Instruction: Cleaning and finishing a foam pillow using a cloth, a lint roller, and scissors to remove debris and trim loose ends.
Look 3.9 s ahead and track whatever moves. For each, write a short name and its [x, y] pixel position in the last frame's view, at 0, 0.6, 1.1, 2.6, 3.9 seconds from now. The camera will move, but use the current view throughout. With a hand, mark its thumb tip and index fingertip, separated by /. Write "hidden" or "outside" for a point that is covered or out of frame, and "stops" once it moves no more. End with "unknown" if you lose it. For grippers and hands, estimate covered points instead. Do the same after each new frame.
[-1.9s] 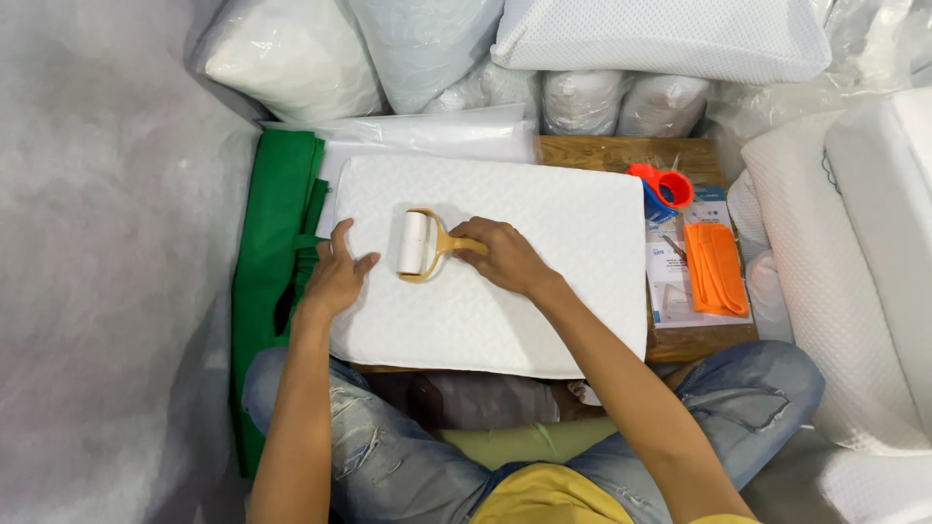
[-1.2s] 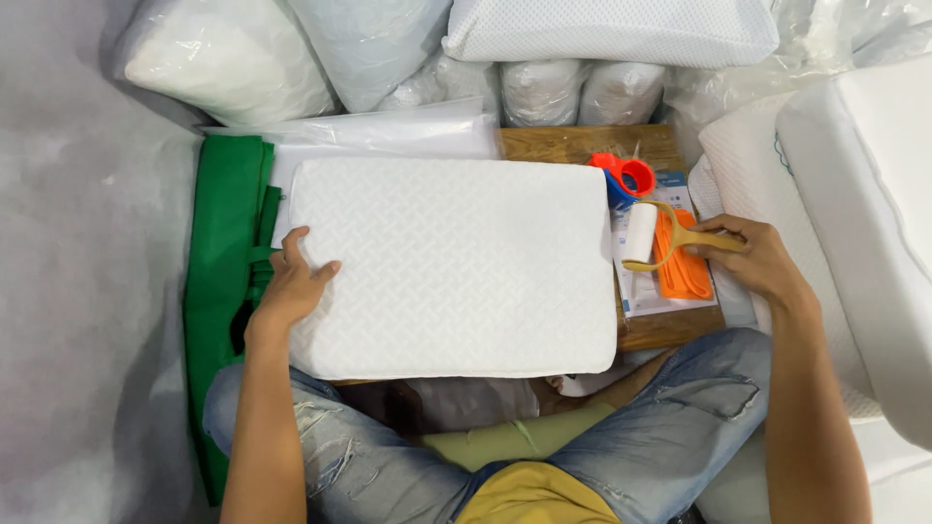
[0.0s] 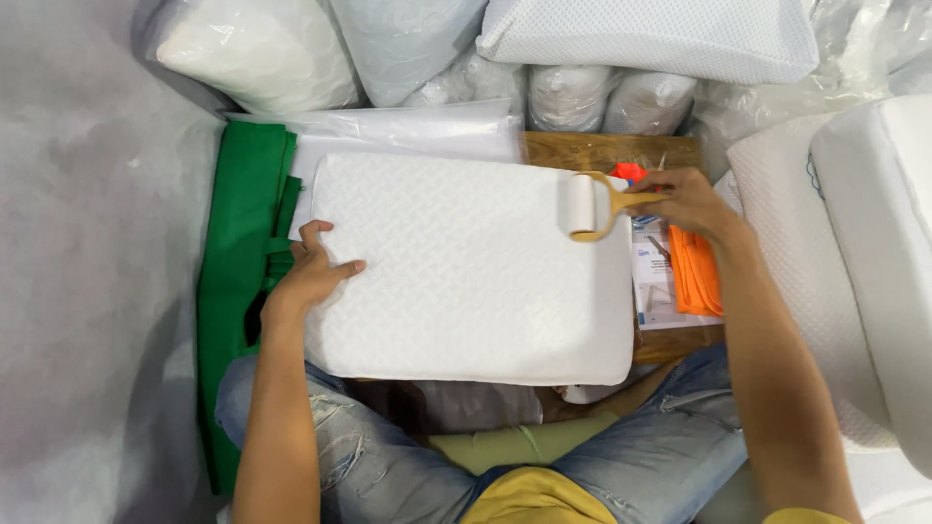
lint roller with yellow handle: [601, 205] [589, 184] [400, 164] [364, 332] [346, 265]
left hand: [363, 265]/[329, 233] [365, 269]/[330, 234] [363, 270]/[329, 236] [286, 231]/[311, 253] [274, 264]/[289, 272]
right hand: [631, 213]/[630, 191] [607, 194]/[613, 168] [431, 173]/[421, 156] [392, 342]/[382, 321] [382, 281]/[369, 258]

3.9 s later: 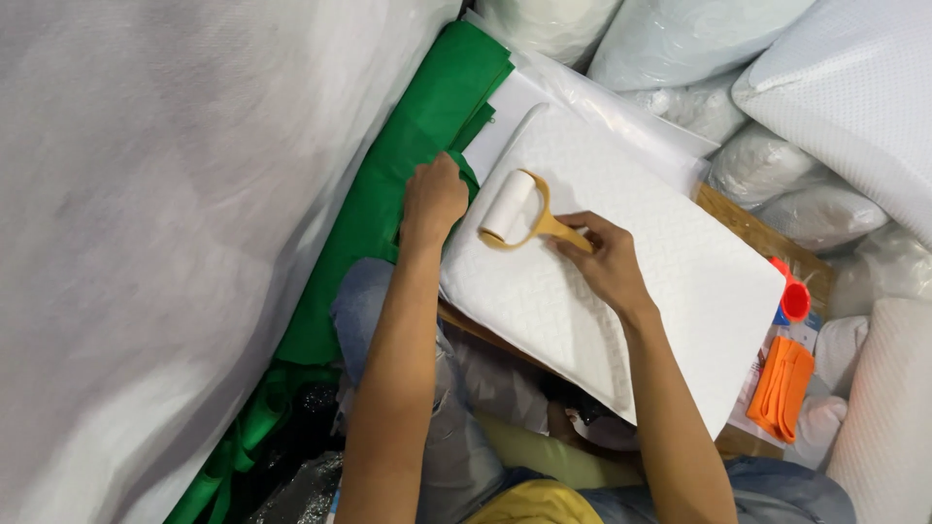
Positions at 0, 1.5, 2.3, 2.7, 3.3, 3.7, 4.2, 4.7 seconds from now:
white foam pillow: [612, 274] [607, 268] [604, 271] [606, 270] [608, 269] [602, 276] [620, 288] [641, 303]
lint roller with yellow handle: [527, 214] [536, 144] [739, 235] [607, 142] [619, 152] [732, 266] [827, 388] [777, 386]
left hand: [443, 174]/[450, 189] [497, 209]/[474, 188] [495, 211]/[477, 190] [498, 207]/[477, 183] [500, 206]/[479, 181] [506, 210]/[475, 184] [517, 179]/[479, 192] [552, 230]/[506, 193]
right hand: [554, 247]/[554, 220] [556, 172]/[562, 152] [780, 257]/[781, 233] [624, 165]/[632, 142] [638, 177]/[648, 157] [757, 291]/[765, 273] [770, 392]/[799, 426] [737, 381]/[743, 396]

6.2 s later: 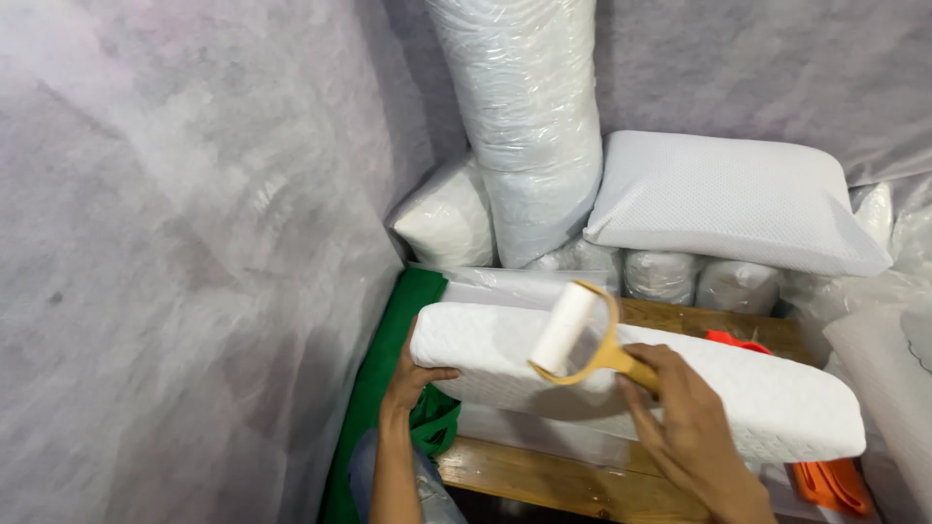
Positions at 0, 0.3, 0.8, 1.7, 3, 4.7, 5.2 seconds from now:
white foam pillow: [633, 381] [648, 396] [612, 389] [598, 339] [687, 359] hidden hidden
lint roller with yellow handle: [587, 341] [449, 340] [701, 382] [848, 462] outside [666, 403] outside
left hand: [462, 373]/[439, 312] [454, 370]/[438, 312] [452, 382]/[428, 320] [702, 400]/[687, 289] [555, 378]/[508, 298] unknown
right hand: [623, 385]/[632, 351] [492, 355]/[482, 330] [773, 411]/[740, 368] [852, 488]/[856, 476] outside [773, 441]/[748, 403] outside

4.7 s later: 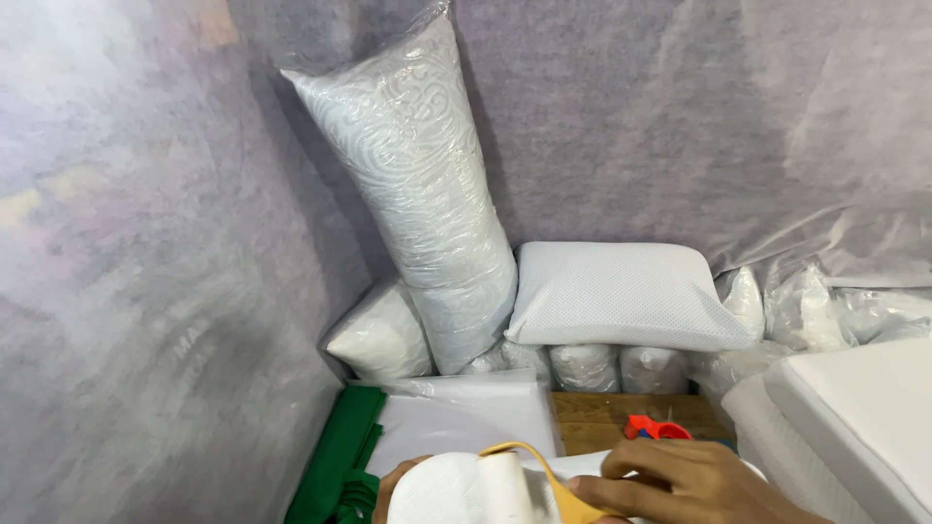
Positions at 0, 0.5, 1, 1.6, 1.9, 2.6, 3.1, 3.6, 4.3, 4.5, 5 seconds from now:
white foam pillow: hidden hidden [468, 495] [536, 478] [536, 463] [521, 461] [494, 468] [512, 473] [494, 468] [484, 467] outside
lint roller with yellow handle: [527, 492] [814, 492] [636, 463] [584, 433] [568, 431] [426, 431] [668, 482] [743, 520] [672, 501] [673, 492] [675, 493]
right hand: [609, 515]/[586, 482] [890, 512]/[863, 471] outside/[643, 443] [611, 515]/[609, 438] [606, 488]/[606, 446] [467, 462]/[469, 440] [714, 499]/[694, 467] outside/[773, 511] outside/[700, 497] [709, 517]/[700, 493] [666, 505]/[668, 501]

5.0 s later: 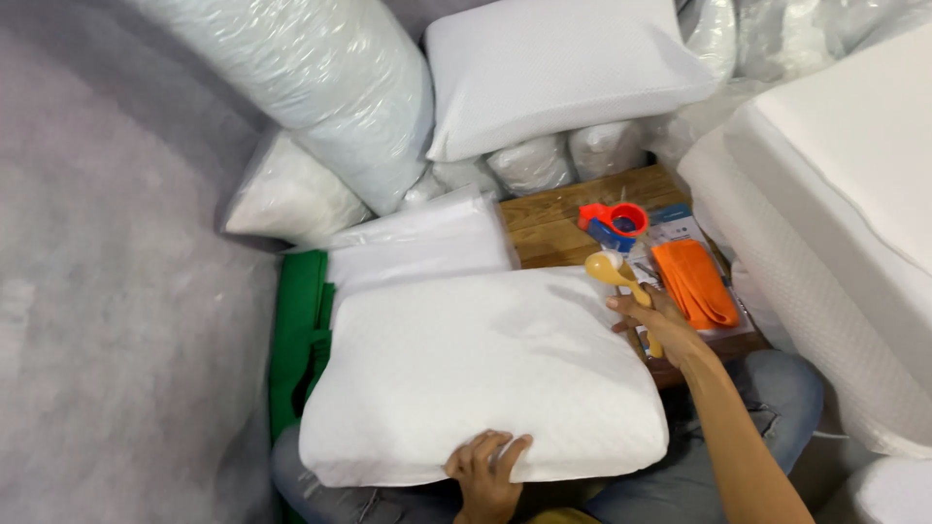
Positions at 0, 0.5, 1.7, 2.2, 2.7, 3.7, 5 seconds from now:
white foam pillow: [481, 378] [493, 381] [484, 321] stops
lint roller with yellow handle: [620, 285] [625, 298] [595, 342] [399, 382] [658, 340] [594, 304] [590, 280]
left hand: [514, 453]/[527, 437] [341, 365]/[310, 377] [361, 339]/[341, 333] [360, 340]/[344, 334] [361, 342]/[344, 336] stops
right hand: [609, 301]/[615, 292] [605, 322]/[622, 331] [618, 348]/[616, 328] [423, 387]/[417, 368] [682, 348]/[675, 330] [618, 303]/[608, 285] [613, 281]/[606, 263]

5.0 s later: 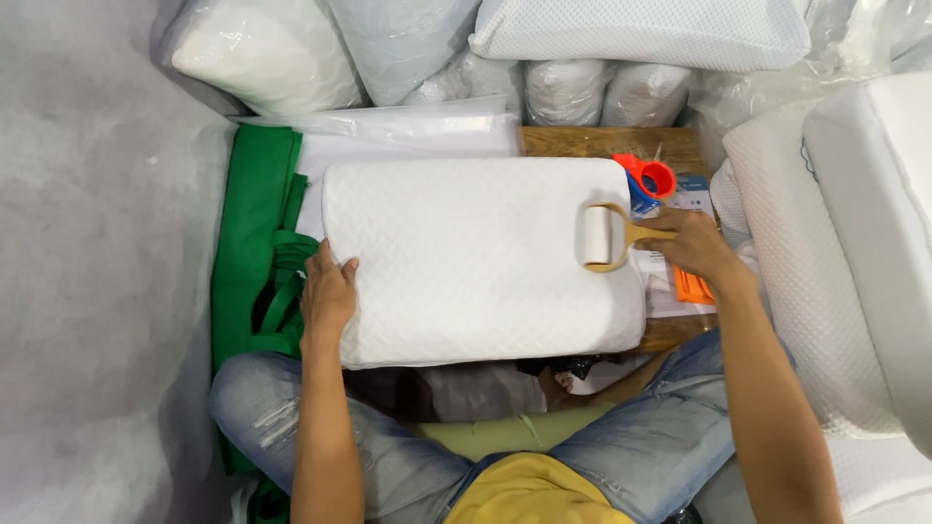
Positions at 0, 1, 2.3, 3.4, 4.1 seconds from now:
left hand: [349, 260]/[325, 241] [545, 232]/[541, 225] stops
right hand: [639, 242]/[635, 222] [625, 251]/[634, 249] stops

